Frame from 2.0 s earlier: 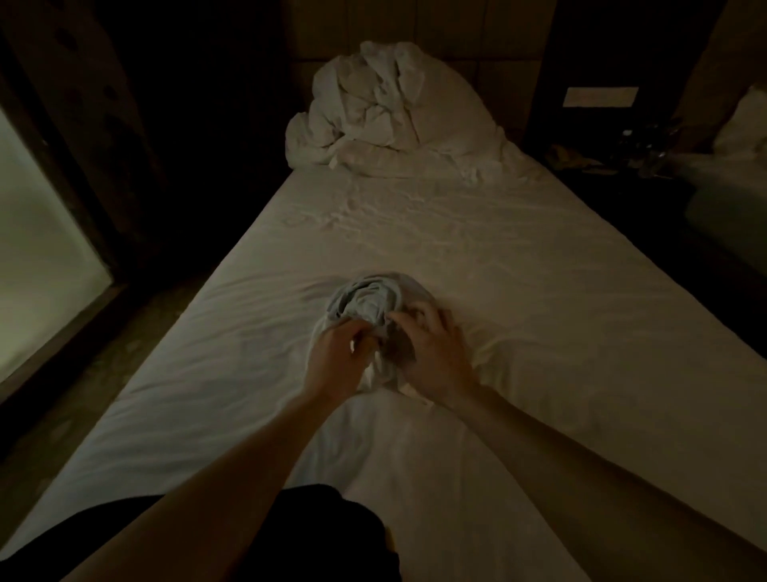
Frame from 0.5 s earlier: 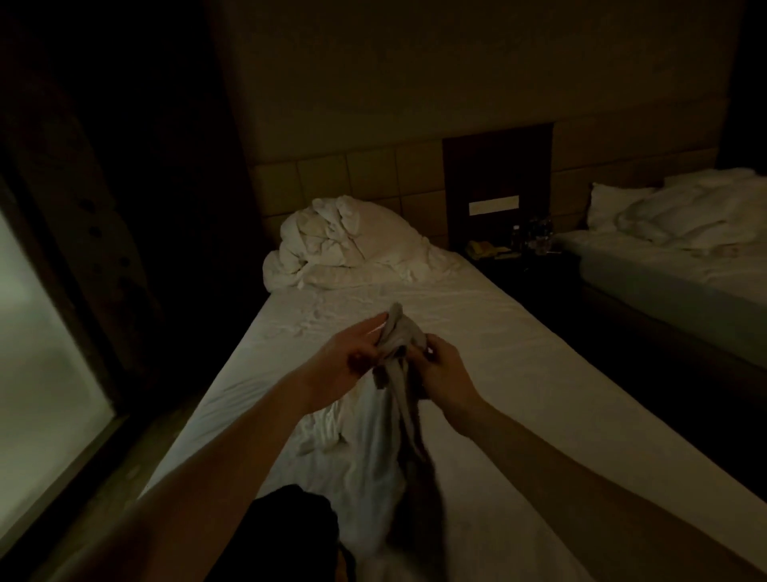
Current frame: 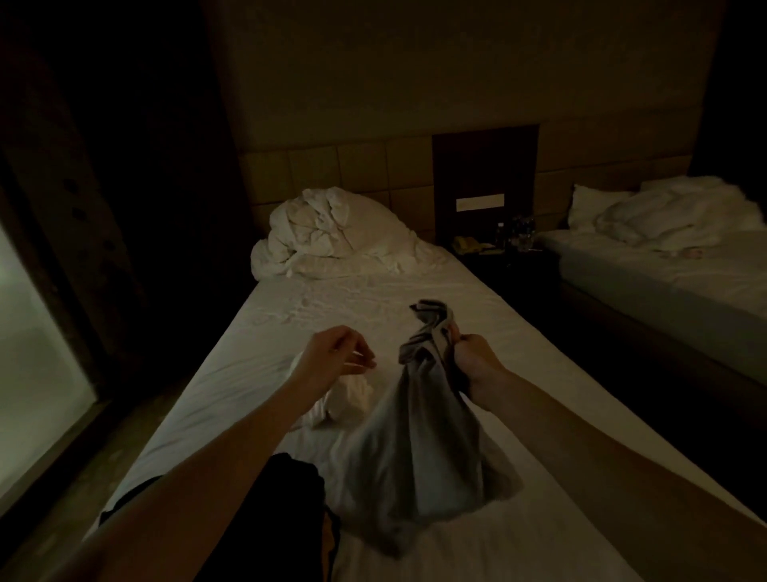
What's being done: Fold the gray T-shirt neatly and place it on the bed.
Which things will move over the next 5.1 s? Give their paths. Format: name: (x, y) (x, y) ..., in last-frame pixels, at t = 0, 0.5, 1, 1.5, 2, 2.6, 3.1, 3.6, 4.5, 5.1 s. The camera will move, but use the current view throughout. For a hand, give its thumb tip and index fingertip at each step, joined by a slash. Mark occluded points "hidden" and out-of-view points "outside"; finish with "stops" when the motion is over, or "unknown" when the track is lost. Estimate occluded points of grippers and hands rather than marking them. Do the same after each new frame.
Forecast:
gray printed T-shirt: (422, 444) (406, 436) (378, 452) (392, 430) (365, 459) (383, 439) (391, 398) (450, 395) (419, 420) (428, 460)
left hand: (358, 335)/(366, 348) (313, 323)/(322, 329) (316, 311)/(332, 308) (295, 392)/(303, 387) (312, 356)/(330, 352) (327, 411)/(317, 372) (268, 281)/(285, 283) outside/(38, 12) (339, 296)/(333, 309) (371, 379)/(366, 383)
right hand: (449, 340)/(436, 351) (456, 321)/(448, 346) (377, 377)/(390, 348) (439, 305)/(441, 319) (414, 402)/(407, 351) (442, 315)/(424, 312) (467, 220)/(446, 223) outside (449, 276)/(469, 292) (444, 373)/(459, 379)

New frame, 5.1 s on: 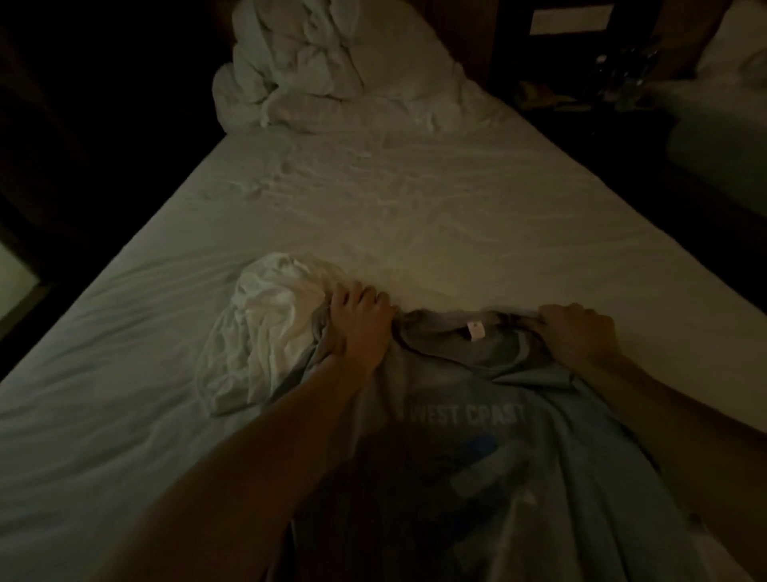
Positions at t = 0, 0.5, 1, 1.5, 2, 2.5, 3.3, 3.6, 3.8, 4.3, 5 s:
gray printed T-shirt: (479, 480) (467, 531) (472, 566) outside outside outside outside outside outside outside outside
left hand: (381, 318)/(372, 326) (305, 333)/(298, 312) (297, 378)/(293, 416) (271, 412)/(250, 432) (290, 310)/(280, 329) (392, 369)/(396, 394) outside outside outside outside outside
right hand: (519, 319)/(544, 329) (583, 356)/(617, 352) (638, 424)/(662, 448) (751, 333)/(765, 342) (497, 351)/(498, 375) (582, 502)/(578, 485) outside outside unknown

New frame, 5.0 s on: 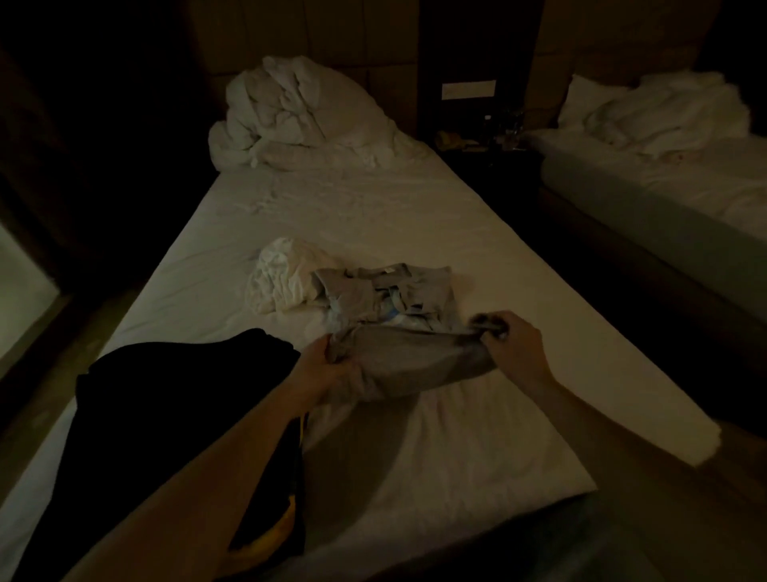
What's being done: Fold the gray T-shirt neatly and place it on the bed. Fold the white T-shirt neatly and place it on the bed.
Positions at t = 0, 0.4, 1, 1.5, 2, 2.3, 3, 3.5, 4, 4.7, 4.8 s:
gray printed T-shirt: (401, 342) (393, 323) (392, 346) (390, 292) (399, 301) (380, 328) (184, 462) (218, 449) (243, 401) stops
white T-shirt: (288, 268) (288, 268) (288, 268) (288, 268) (288, 268) (288, 268) (288, 268) (288, 268) (288, 268) (291, 262) (307, 259)
left hand: (364, 356)/(352, 345) (328, 268)/(324, 278) (342, 279)/(337, 285) (319, 238)/(322, 237) (297, 220)/(296, 221) (227, 231)/(247, 227) outside/(2, 374) (121, 350)/(127, 333) (264, 306)/(261, 294) (275, 278)/(272, 267) (292, 282)/(277, 255)
right hand: (484, 334)/(486, 321) (442, 248)/(442, 252) (418, 267)/(424, 264) (438, 217)/(437, 225) (473, 184)/(474, 193) (460, 182)/(451, 195) (224, 321)/(221, 331) (273, 327)/(262, 334) (309, 291)/(303, 271) (306, 241)/(305, 249) (324, 220)/(317, 230)

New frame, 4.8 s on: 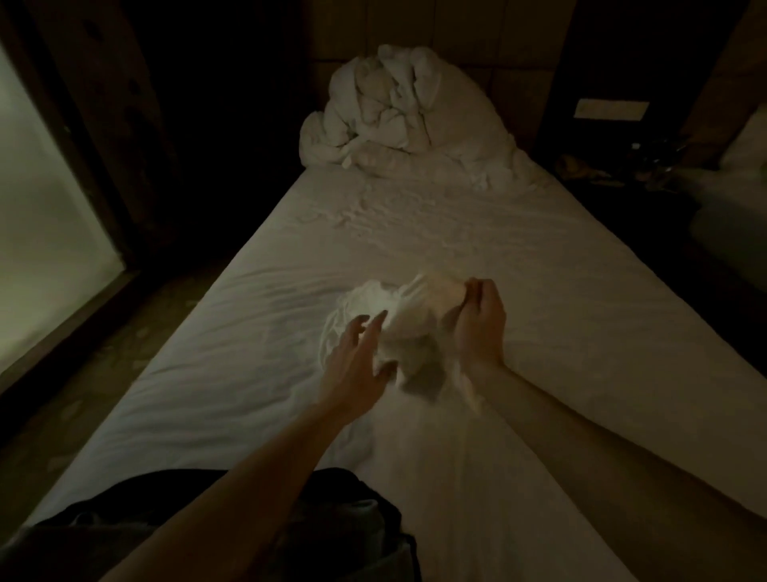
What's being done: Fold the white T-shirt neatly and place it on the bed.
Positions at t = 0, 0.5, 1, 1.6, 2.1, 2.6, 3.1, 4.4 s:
white T-shirt: (419, 324) (538, 351) outside outside outside outside outside outside
left hand: (397, 361)/(381, 315) (521, 285)/(522, 293) (709, 321)/(762, 352) unknown
right hand: (473, 283)/(460, 297) (640, 226)/(642, 223) outside outside outside outside outside unknown

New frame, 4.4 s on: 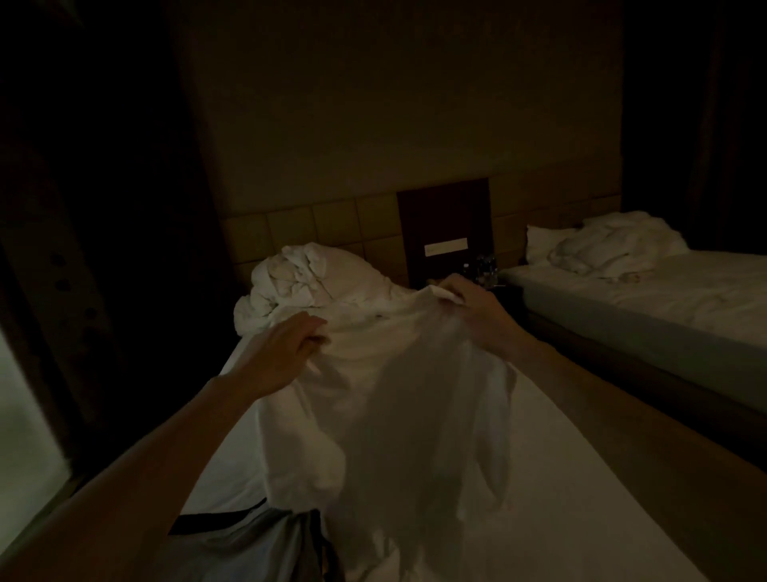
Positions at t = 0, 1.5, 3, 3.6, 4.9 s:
white T-shirt: (395, 432) (404, 426) (424, 491) (438, 489) (435, 553)
left hand: (321, 333)/(325, 321) (330, 339)/(317, 351) (329, 434)/(317, 437) (385, 386)/(382, 392) (373, 558)/(357, 545)
right hand: (436, 298)/(433, 304) (415, 317)/(428, 329) (475, 427)/(493, 436) (488, 402)/(492, 404) (475, 524)/(484, 502)

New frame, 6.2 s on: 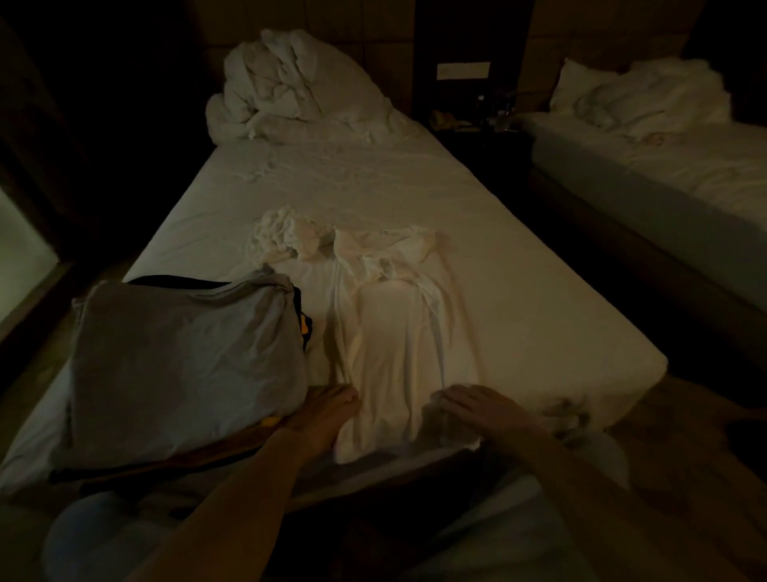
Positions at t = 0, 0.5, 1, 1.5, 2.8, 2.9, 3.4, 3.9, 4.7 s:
white T-shirt: (393, 342) (396, 337) (396, 333) (396, 271) (388, 265) (387, 251) (371, 192) (248, 294) (226, 368)
left hand: (344, 416)/(362, 393) (351, 453)/(359, 429) (351, 419)/(367, 401) (352, 261)/(350, 270) (334, 200)/(336, 204) (328, 190)/(330, 194) (280, 122)/(275, 132) (50, 124)/(42, 122) (121, 283)/(133, 276)
right hand: (503, 479)/(453, 415) (467, 438)/(446, 414) (464, 425)/(451, 415) (464, 260)/(472, 269) (423, 192)/(422, 200) (424, 174)/(422, 181) (440, 94)/(438, 98) (327, 125)/(310, 135) (267, 270)/(275, 263)

